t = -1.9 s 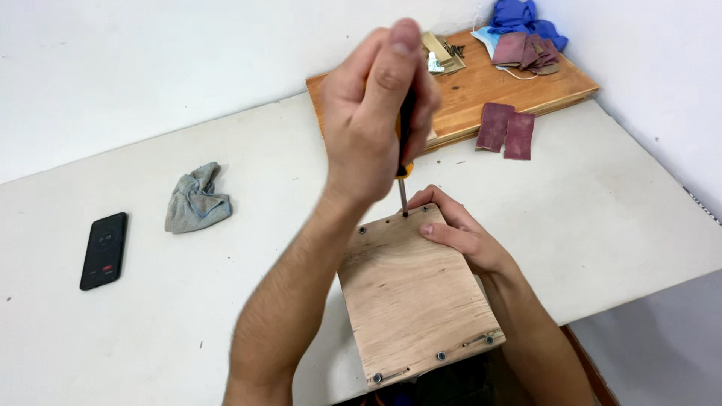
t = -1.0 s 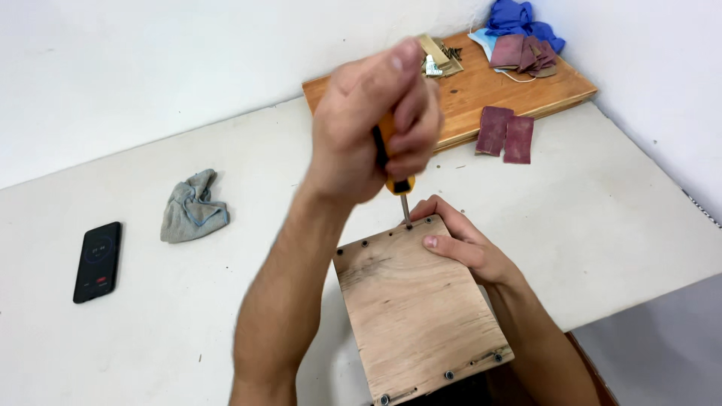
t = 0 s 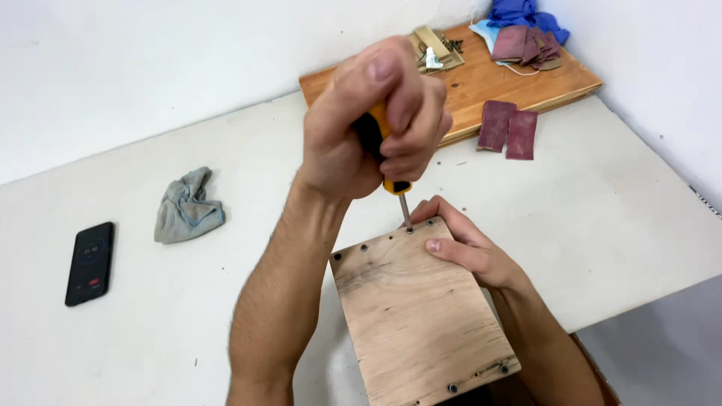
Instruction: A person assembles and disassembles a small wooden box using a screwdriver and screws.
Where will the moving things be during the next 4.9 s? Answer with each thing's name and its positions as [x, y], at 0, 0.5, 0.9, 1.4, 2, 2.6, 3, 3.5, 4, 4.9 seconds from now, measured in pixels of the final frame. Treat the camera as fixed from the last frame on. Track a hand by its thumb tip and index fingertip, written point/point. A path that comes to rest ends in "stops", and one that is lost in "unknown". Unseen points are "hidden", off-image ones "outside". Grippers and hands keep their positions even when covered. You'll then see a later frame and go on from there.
yellow and black screwdriver: [381, 144] [402, 118] [432, 165] [409, 157] [414, 159] [274, 312] [228, 339] [222, 342] [220, 325] [166, 370]
small plywood box: [422, 314] [424, 313] [422, 312] [422, 317] [425, 320] [424, 312] [409, 311] [404, 310] stops
black screw: hidden hidden hidden hidden hidden hidden hidden hidden [239, 312] [209, 340]
left hand: [395, 53]/[405, 105] [439, 96]/[437, 119] [470, 74]/[455, 122] [431, 73]/[419, 122] [425, 60]/[436, 105] [284, 314]/[296, 314] [283, 328]/[290, 326] [281, 334]/[285, 319] [235, 322]/[240, 317] [209, 345]/[214, 339]
right hand: [428, 241]/[416, 227] [429, 241]/[413, 217] [428, 243]/[413, 226] [427, 240]/[417, 227] [430, 243]/[420, 227] [546, 288]/[519, 243] [446, 369]/[461, 323] [549, 386]/[492, 311] outside outside

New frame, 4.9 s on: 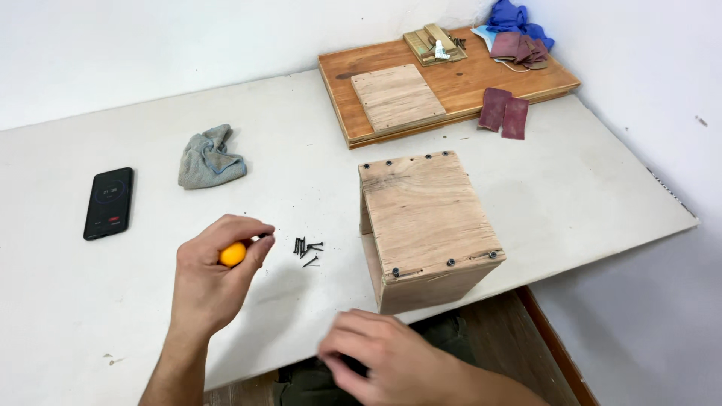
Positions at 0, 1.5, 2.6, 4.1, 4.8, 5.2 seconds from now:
yellow and black screwdriver: [232, 255] [349, 157] [338, 174] [331, 262] [379, 275] [231, 326]
black screw: [269, 235] [381, 161] [377, 178] hidden [424, 264] [424, 264]
left hand: [268, 239]/[272, 234] [369, 156]/[380, 147] [363, 172]/[376, 164] [401, 275]/[419, 275] [406, 264]/[422, 251] [278, 309]/[281, 301]
right hand: [329, 352]/[327, 350] [420, 151]/[409, 156] [415, 161]/[413, 163] [487, 242]/[478, 228] [344, 404]/[335, 395] [316, 272]/[300, 259]

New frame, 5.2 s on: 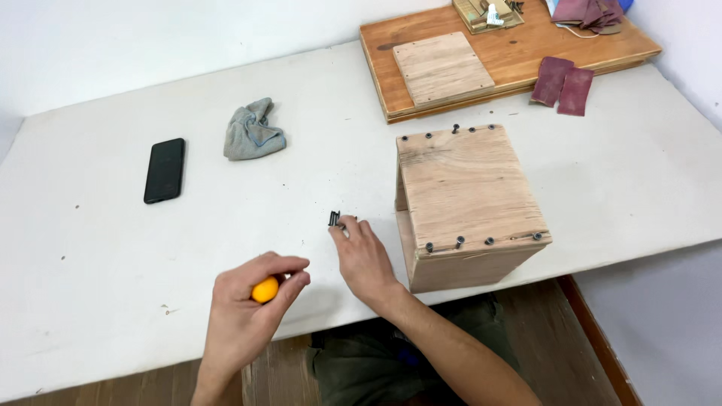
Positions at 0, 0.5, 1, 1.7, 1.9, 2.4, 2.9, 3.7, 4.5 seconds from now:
yellow and black screwdriver: [265, 290] [260, 314] [256, 328] [321, 302] [324, 294] [342, 237] [588, 132] [684, 96] [673, 91]
black screw: hidden [349, 219] [395, 223] [520, 236] [519, 238] [517, 231] [513, 234] stops
left hand: [308, 278]/[312, 271] [297, 303]/[300, 300] [296, 315]/[298, 311] [365, 296]/[365, 294] [367, 287]/[368, 285] [393, 230]/[389, 222] [575, 57]/[538, 68] [717, 18]/[663, 6] outside
right hand: [348, 248]/[333, 234] [357, 221]/[349, 211] [342, 306]/[329, 308] [536, 230]/[515, 226] [521, 237]/[508, 232] [516, 237]/[507, 234] [514, 238]/[519, 239] [503, 239]/[507, 236] [502, 242]/[511, 237]

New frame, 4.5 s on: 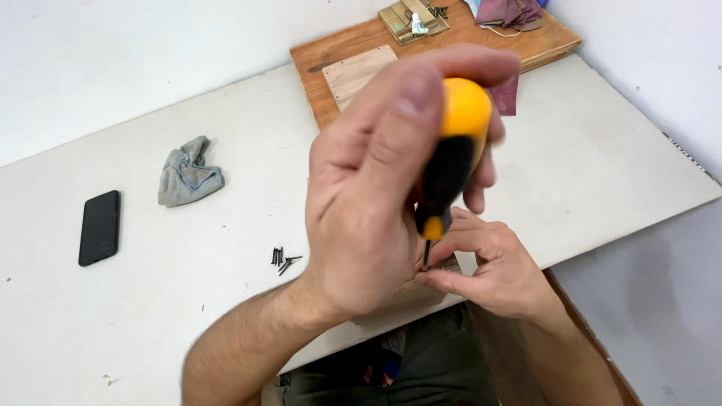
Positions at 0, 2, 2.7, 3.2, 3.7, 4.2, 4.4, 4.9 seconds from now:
yellow and black screwdriver: [448, 171] hidden [436, 202] [465, 168] [446, 224] [464, 207] [461, 218] [418, 176]
right hand: [418, 276]/[425, 269] [489, 247]/[459, 219] [428, 261]/[440, 251] [426, 261]/[437, 250] [422, 264]/[463, 232] [445, 249]/[428, 206] [421, 239]/[416, 236] [411, 257]/[431, 225]

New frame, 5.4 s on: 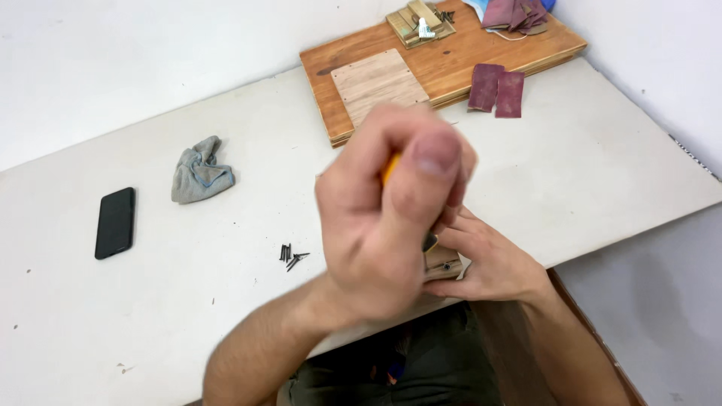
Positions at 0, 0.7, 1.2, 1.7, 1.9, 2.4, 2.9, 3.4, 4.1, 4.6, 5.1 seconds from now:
yellow and black screwdriver: [393, 171] [431, 141] [418, 199] [430, 157] [443, 181] [461, 189] [453, 194] [415, 200] [368, 233] [366, 185] [425, 209]
small plywood box: [438, 265] [448, 266] [333, 189] [336, 218] [388, 266] [392, 266] [391, 267] [396, 271] [395, 299] stops
left hand: [429, 130]/[442, 164] [521, 163]/[548, 171] [478, 158]/[487, 174] [469, 113]/[485, 141] [486, 127]/[508, 185] [495, 165]/[517, 187] [483, 162]/[490, 206] [438, 165]/[440, 204] [353, 163]/[384, 199] [406, 163]/[407, 172] [400, 154]/[446, 147]
right hand: [419, 292]/[412, 243] [416, 288]/[410, 242] [421, 291]/[419, 253] [418, 290]/[418, 256] [416, 296]/[408, 253] [418, 296]/[406, 252] [417, 294]/[410, 249] [413, 293]/[410, 248] [402, 280]/[384, 270] [406, 275]/[399, 273] [408, 279]/[411, 276]

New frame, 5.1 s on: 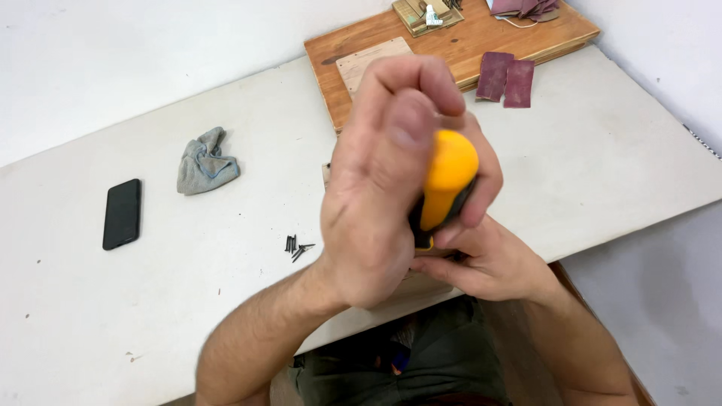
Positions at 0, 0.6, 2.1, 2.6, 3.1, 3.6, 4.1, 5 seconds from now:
yellow and black screwdriver: [442, 186] [433, 225] [426, 194] [431, 224] [432, 199] [475, 185] [528, 214] [529, 227]
small plywood box: [412, 288] [410, 281] [450, 265] [444, 262] [450, 264] [450, 264] [447, 267] hidden
left hand: [419, 126]/[464, 122] [465, 161]/[477, 137] [448, 191]/[481, 160] [417, 178]/[452, 183] [378, 141]/[422, 185] [476, 123]/[472, 145] [489, 181]/[518, 177] [519, 201]/[542, 181]
right hand: [416, 267]/[419, 263] [427, 281]/[423, 248] [430, 278]/[423, 247] [424, 278]/[410, 247] [463, 257]/[440, 236] [451, 257]/[442, 252] [452, 272]/[449, 235] [448, 242]/[469, 233]

